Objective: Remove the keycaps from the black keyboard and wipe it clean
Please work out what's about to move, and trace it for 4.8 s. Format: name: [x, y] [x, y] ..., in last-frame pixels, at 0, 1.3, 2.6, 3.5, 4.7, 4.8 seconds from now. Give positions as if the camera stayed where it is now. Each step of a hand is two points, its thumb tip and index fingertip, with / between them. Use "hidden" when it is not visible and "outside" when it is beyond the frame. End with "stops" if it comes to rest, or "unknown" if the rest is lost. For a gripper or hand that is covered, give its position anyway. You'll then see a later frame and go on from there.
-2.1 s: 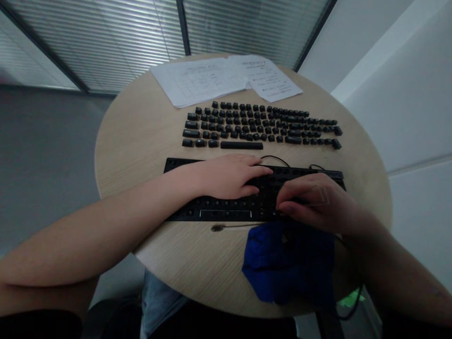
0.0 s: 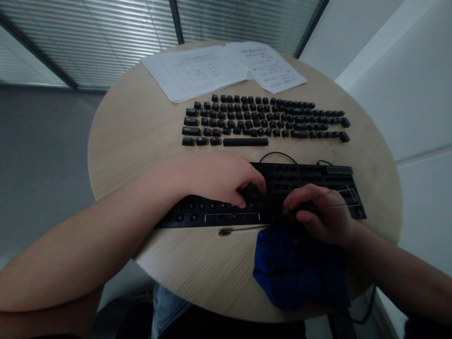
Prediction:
wire keycap puller with black handle: [312, 203] [311, 219] hidden [322, 182] [349, 150] [356, 176]
small black keycap: hidden hidden [270, 168] [294, 167] [275, 139] [275, 139]
left hand: [242, 203]/[263, 196] [243, 202]/[263, 194] [268, 181]/[277, 172] [259, 181]/[257, 178] [229, 193]/[235, 193] [230, 193]/[235, 192]
right hand: [289, 216]/[288, 211] [289, 231]/[290, 224] unknown

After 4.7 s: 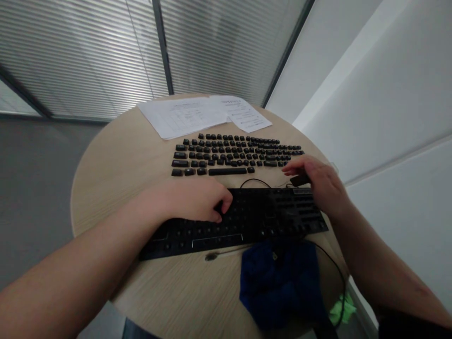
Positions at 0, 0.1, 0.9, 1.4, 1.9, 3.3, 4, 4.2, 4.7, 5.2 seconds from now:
wire keycap puller with black handle: [302, 179] [308, 198] [296, 220] [288, 227] [291, 228] [294, 220] [312, 237] [295, 237] [284, 216] hidden
small black keycap: hidden hidden hidden hidden hidden [255, 210] [250, 199] [255, 209] [260, 206] [258, 173]
left hand: [217, 220]/[221, 219] [217, 219]/[221, 219] [217, 217]/[222, 218] [217, 218]/[222, 218] [218, 217]/[222, 217] [259, 221]/[259, 211] [252, 210]/[257, 200] [255, 222]/[262, 204] [250, 214]/[259, 187] [224, 213]/[216, 214]
right hand: [301, 163]/[281, 174] [313, 176]/[290, 191] [286, 225]/[281, 231] [274, 234]/[277, 240] [285, 240]/[281, 241] [303, 227]/[290, 227] [303, 234]/[283, 228] [273, 223]/[259, 216] [264, 206]/[258, 202] [259, 174]/[257, 172]

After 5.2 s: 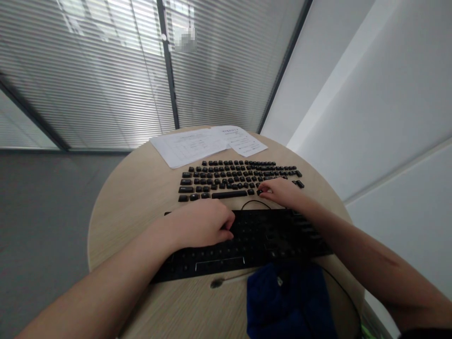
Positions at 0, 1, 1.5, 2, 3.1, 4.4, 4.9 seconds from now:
wire keycap puller with black handle: hidden hidden [322, 206] [340, 219] [299, 209] [300, 238] [417, 220]
left hand: [229, 234]/[222, 235] [228, 212]/[214, 212] [207, 176]/[199, 188] [232, 224]/[225, 230] [210, 250]/[212, 228] [222, 260]/[223, 238] [280, 316]/[283, 282]
right hand: [260, 194]/[259, 191] [260, 194]/[258, 192] [318, 204]/[303, 205] [352, 209]/[327, 218] [300, 206]/[291, 205] [296, 241]/[291, 248] outside/[404, 215]

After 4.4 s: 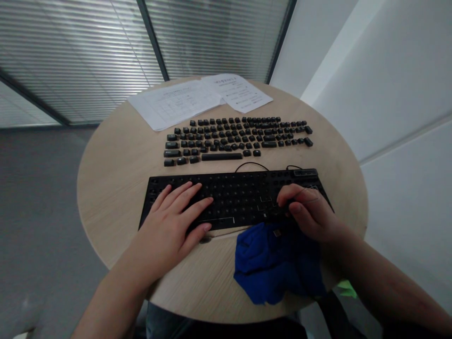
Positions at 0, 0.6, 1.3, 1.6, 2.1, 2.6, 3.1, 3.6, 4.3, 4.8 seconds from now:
wire keycap puller with black handle: [291, 201] outside [387, 154] [326, 174] [276, 175] [280, 169] [306, 194] [288, 198] stops
black USB keyboard cable: [277, 233] [277, 233] [277, 239] [268, 239] [265, 236] stops
left hand: [208, 222]/[212, 201] [261, 270]/[268, 241] [272, 275]/[260, 277] [261, 279]/[257, 269] [261, 277]/[260, 247] [254, 272]/[255, 245] [235, 197]/[241, 173] [245, 220]/[251, 182] stops

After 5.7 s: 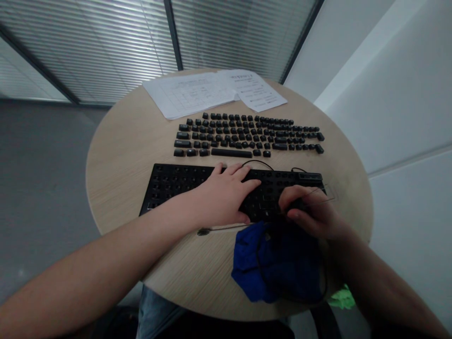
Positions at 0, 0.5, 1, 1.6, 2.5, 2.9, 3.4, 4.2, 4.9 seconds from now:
wire keycap puller with black handle: [300, 204] [293, 203] [292, 203] [288, 212] [321, 205] [314, 198] [305, 207] [305, 205] [313, 170]
small black keycap: hidden hidden hidden hidden [273, 215] [268, 197] [261, 198] [269, 184] [289, 165]
left hand: [248, 221]/[260, 181] [249, 221]/[259, 182] [248, 220]/[260, 182] [249, 220]/[260, 182] [248, 220]/[261, 182] [261, 214]/[269, 177] [267, 207]/[265, 198] [269, 194]/[261, 181] [260, 187]/[268, 173]
right hand: [281, 216]/[282, 213] [276, 213]/[281, 214] [276, 214]/[279, 215] [271, 226]/[276, 223] [309, 218]/[300, 217] [302, 203]/[297, 200] [307, 212]/[288, 212] [278, 194]/[273, 185] [287, 167]/[288, 162]

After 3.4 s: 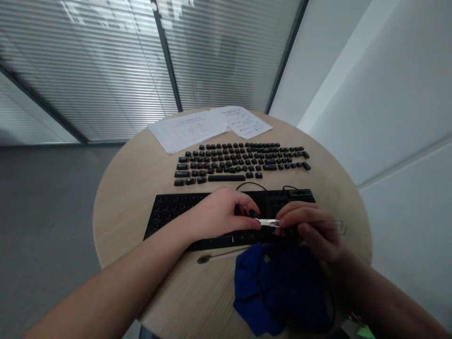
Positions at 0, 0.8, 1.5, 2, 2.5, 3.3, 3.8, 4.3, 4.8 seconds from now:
wire keycap puller with black handle: [293, 224] [295, 222] [301, 188] hidden hidden [327, 214] [303, 213] [301, 217] [293, 220]
small black keycap: [256, 219] [261, 205] [279, 185] [268, 173] stops
left hand: [262, 227]/[260, 219] [262, 215]/[255, 203] [254, 208]/[261, 195] [246, 219]/[252, 212] [246, 219]/[252, 212] [246, 224]/[251, 216] [245, 228]/[256, 213] [248, 230]/[258, 210] [248, 233]/[257, 214]
right hand: [296, 228]/[279, 230] [272, 214]/[264, 206] [279, 186]/[279, 182] [268, 176]/[268, 173] [268, 175]/[266, 172] [357, 195]/[304, 199] [316, 218]/[303, 213] [298, 213]/[289, 219] [289, 214]/[287, 222]

